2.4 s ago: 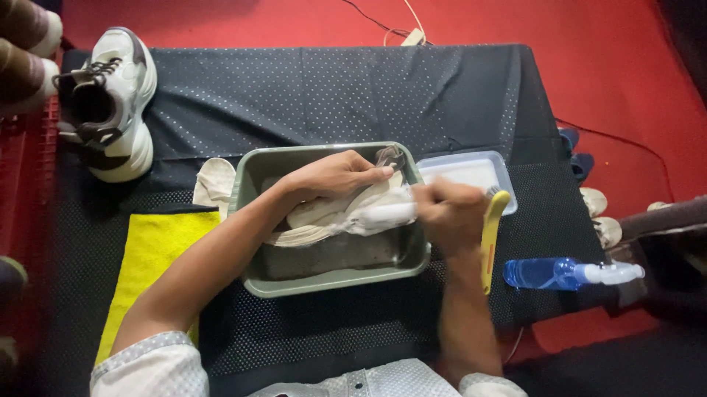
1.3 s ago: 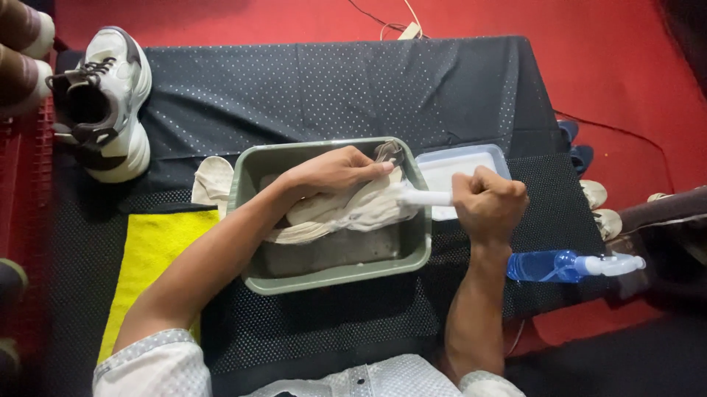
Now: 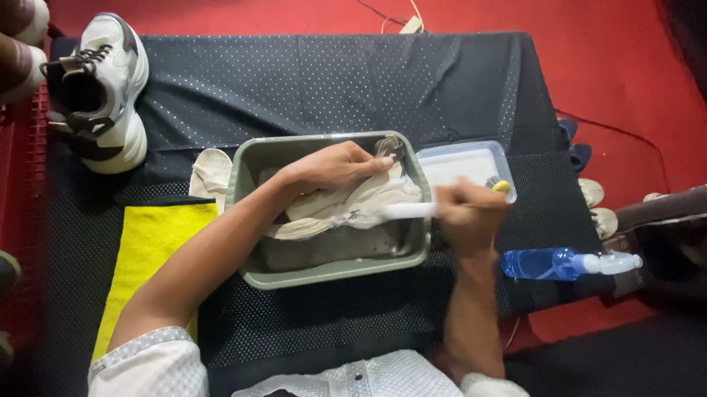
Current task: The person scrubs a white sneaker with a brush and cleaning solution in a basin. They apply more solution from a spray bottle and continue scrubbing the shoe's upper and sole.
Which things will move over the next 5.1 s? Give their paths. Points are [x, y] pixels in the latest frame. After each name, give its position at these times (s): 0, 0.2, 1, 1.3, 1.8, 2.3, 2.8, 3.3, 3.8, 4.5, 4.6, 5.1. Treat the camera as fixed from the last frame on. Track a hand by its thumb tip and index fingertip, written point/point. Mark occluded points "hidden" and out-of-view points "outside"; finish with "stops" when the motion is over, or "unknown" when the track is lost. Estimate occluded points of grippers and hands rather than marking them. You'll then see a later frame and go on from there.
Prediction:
white scrub brush: [415, 211] [402, 210] [407, 213] [390, 219] [430, 191] [389, 205] [415, 196] [360, 217] [428, 199] [427, 205] [381, 217] [405, 210]
right hand: [452, 185]/[456, 210] [430, 189]/[434, 213] [438, 184]/[445, 212] [416, 193]/[426, 217] [461, 167]/[464, 192] [414, 169]/[425, 199] [440, 168]/[454, 199] [380, 189]/[393, 211] [458, 178]/[470, 207] [461, 189]/[466, 212] [407, 195]/[414, 217] [445, 183]/[443, 209]

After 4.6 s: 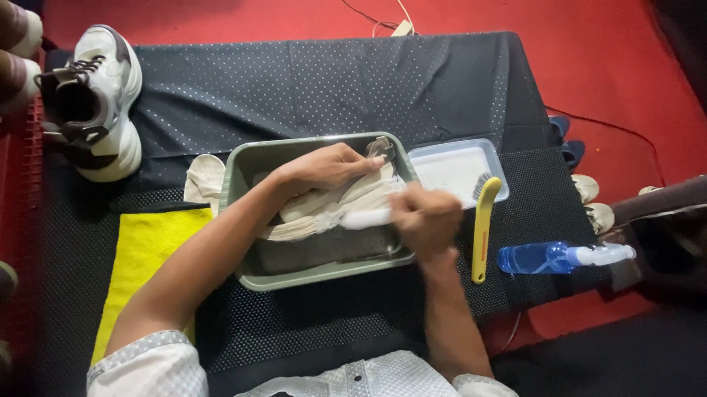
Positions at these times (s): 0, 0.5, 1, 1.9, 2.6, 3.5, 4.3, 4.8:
white scrub brush: [376, 217] [400, 210] [386, 204] [409, 177] [414, 173] [370, 196] [406, 179] [375, 207]
left hand: [379, 164]/[369, 190] [381, 164]/[371, 191] [380, 165]/[370, 192] [378, 152]/[354, 192] stops
right hand: [401, 195]/[408, 217] [438, 182]/[437, 208] [426, 175]/[435, 202] [432, 149]/[448, 173] [438, 143]/[453, 171] [392, 160]/[403, 184] [438, 148]/[442, 174] [405, 172]/[408, 192]

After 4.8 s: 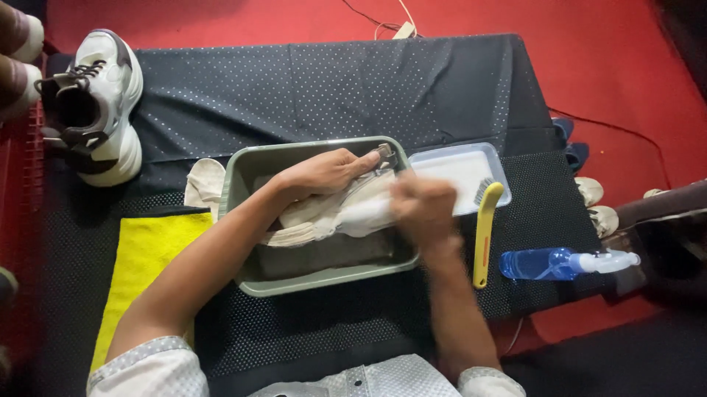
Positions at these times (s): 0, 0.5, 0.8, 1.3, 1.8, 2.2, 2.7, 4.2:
white scrub brush: [376, 208] [401, 206] [377, 209] [421, 195] [364, 223] [374, 232] [429, 195] [379, 212]
left hand: [381, 154]/[354, 192] [379, 154]/[356, 191] [381, 153]/[357, 194] [380, 153]/[351, 190] [379, 150]/[351, 186] [377, 148]/[352, 188] [377, 144]/[354, 188] [374, 142]/[346, 181]
right hand: [405, 174]/[408, 194] [436, 181]/[439, 204] [405, 175]/[410, 197] [453, 175]/[459, 200] [385, 195]/[395, 215] [404, 198]/[411, 225] [462, 176]/[468, 204] [407, 188]/[418, 214]

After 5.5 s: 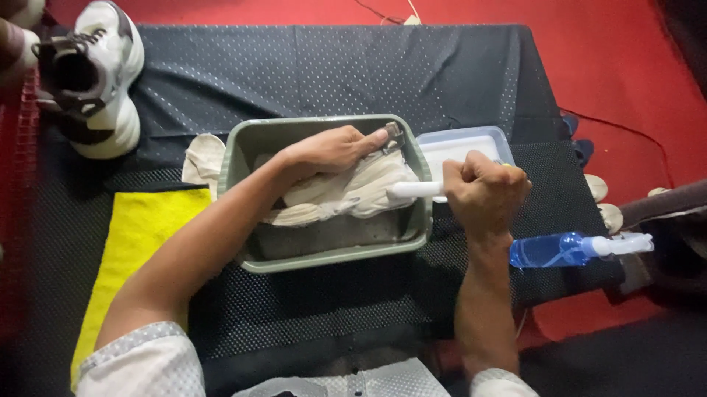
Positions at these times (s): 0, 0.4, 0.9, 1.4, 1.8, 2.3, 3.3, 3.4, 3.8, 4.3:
white scrub brush: [425, 190] [412, 195] [373, 211] [427, 192] [430, 192] [377, 209] [426, 199] [376, 214] [379, 207] [431, 191]
right hand: [461, 163]/[471, 193] [447, 163]/[453, 192] [390, 181]/[409, 203] [464, 163]/[467, 191] [466, 175]/[473, 201] [393, 183]/[413, 205] [461, 178]/[467, 207] [398, 184]/[411, 210] [398, 179]/[414, 202] [468, 170]/[474, 198]

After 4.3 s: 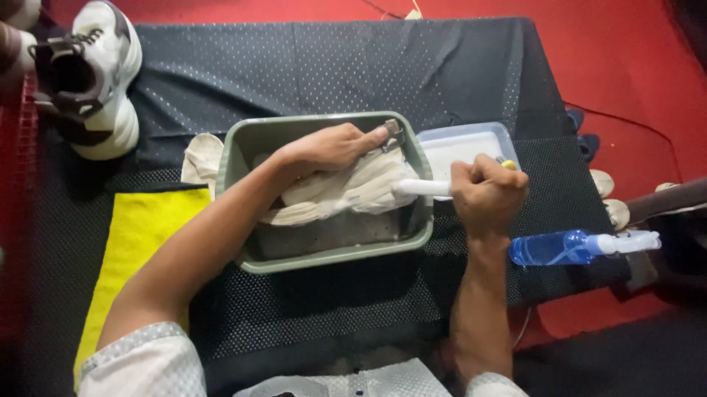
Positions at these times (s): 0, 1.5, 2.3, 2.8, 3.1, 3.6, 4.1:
white scrub brush: [431, 189] [376, 196] [368, 198] [422, 180] [393, 186] [416, 181] [356, 201]
right hand: [468, 167]/[474, 195] [433, 156]/[441, 180] [390, 169]/[403, 189] [453, 157]/[464, 182] [417, 156]/[424, 176] [452, 154]/[453, 183] [372, 173]/[390, 192]

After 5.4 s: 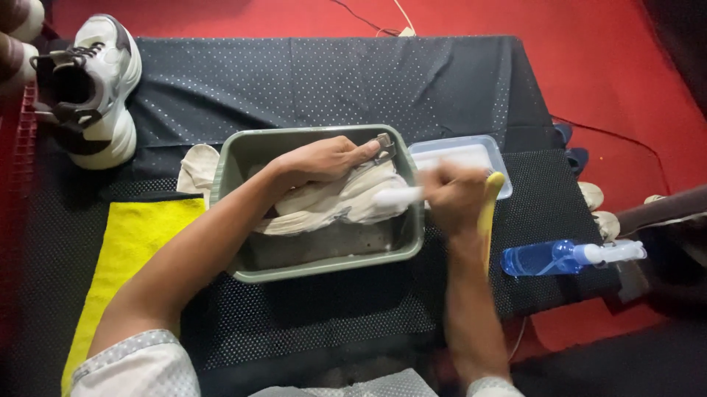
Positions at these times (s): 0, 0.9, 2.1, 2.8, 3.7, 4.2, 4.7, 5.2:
white sneaker with dark trim: [328, 198] [327, 200] [328, 198] [326, 199] [325, 199] [327, 198] [335, 195] [359, 156]
white scrub brush: [408, 195] [416, 206] [427, 205] [434, 196] [378, 208] [417, 183] [424, 186] [445, 176]
left hand: [378, 142]/[351, 177] [377, 143]/[350, 180] [378, 141]/[351, 179] [377, 143]/[350, 180] [377, 145]/[349, 181] [378, 142]/[350, 178] [383, 167]/[357, 177] [365, 144]/[357, 153]
right hand: [437, 169]/[440, 193] [451, 177]/[454, 204] [456, 181]/[468, 210] [463, 176]/[477, 203] [397, 180]/[415, 198] [438, 158]/[452, 179] [453, 165]/[462, 191] [475, 167]/[464, 181]

